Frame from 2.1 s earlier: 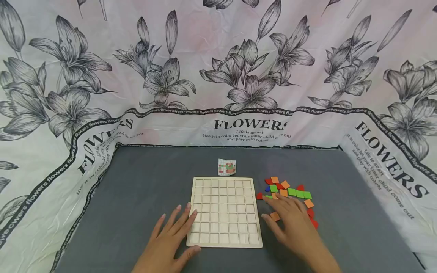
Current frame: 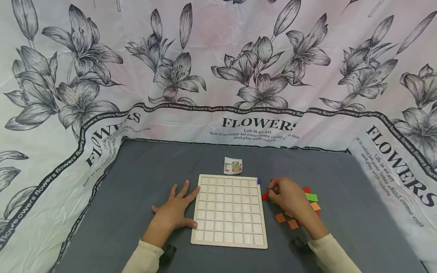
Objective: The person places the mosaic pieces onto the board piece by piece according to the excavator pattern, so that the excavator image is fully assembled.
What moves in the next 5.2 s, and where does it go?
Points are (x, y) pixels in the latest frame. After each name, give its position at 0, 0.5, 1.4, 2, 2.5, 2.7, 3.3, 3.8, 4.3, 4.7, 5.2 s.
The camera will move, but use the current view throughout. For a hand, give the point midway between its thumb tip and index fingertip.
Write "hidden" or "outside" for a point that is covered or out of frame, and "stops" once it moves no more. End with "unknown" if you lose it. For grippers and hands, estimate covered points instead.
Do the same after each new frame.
blue semicircle tile: (259, 181) (258, 177) (257, 189) (256, 198) stops
right hand: (271, 191) (259, 177) (263, 189) (258, 195) (259, 198) (259, 197) (257, 199) (258, 201) (259, 200) (270, 201) (280, 213)

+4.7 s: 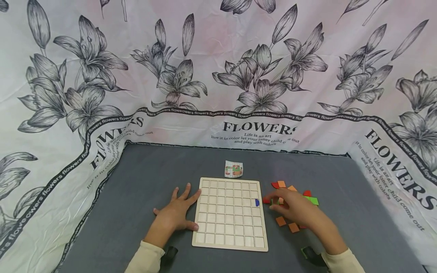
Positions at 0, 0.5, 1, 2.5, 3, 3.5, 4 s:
orange square tile: (281, 221) (281, 221) (281, 221) (259, 210) (256, 211) stops
right hand: (270, 204) (280, 216) (281, 224) (262, 211) (258, 213) (258, 211) (274, 195)

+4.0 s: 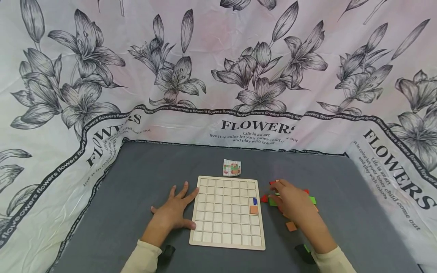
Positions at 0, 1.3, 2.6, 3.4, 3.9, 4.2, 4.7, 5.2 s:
green square tile: hidden (277, 191) (250, 199) (244, 200) stops
right hand: (272, 194) (280, 194) (256, 200) (250, 200) (249, 200) (249, 201) (262, 196) (275, 198)

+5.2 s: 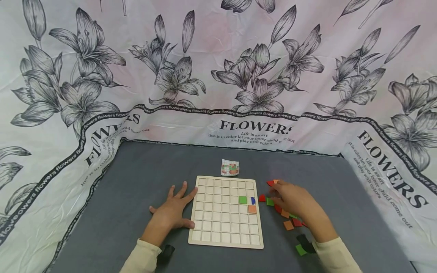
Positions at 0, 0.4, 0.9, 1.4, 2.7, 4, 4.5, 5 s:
green square tile: (270, 202) (270, 202) (270, 200) (261, 199) (244, 208) stops
right hand: (273, 198) (272, 203) (272, 202) (266, 201) (250, 208) (248, 209) (254, 208) (279, 199)

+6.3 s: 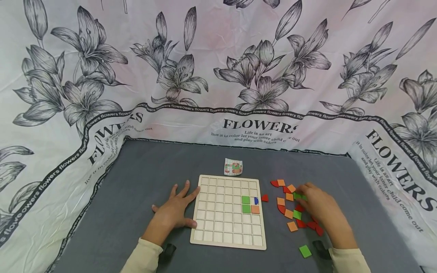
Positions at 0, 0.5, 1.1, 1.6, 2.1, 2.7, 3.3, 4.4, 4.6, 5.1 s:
green square tile: (297, 196) (296, 196) (279, 191) (254, 195) (242, 204) (238, 207) stops
right hand: (297, 198) (297, 198) (282, 194) (258, 197) (245, 205) (241, 209) (241, 209) (288, 211) (297, 213) (298, 215)

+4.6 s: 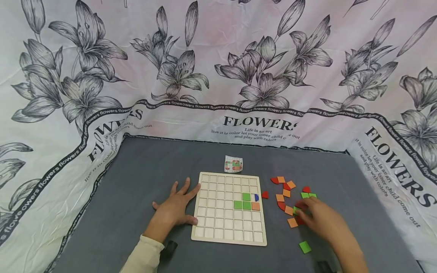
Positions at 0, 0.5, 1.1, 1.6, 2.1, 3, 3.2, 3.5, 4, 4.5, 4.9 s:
green square tile: (296, 210) (296, 210) (293, 207) (284, 201) (259, 195) (232, 201) stops
right hand: (297, 210) (298, 211) (294, 209) (285, 202) (263, 195) (235, 203) (232, 203) (232, 203) (232, 204) (232, 204) (234, 202)

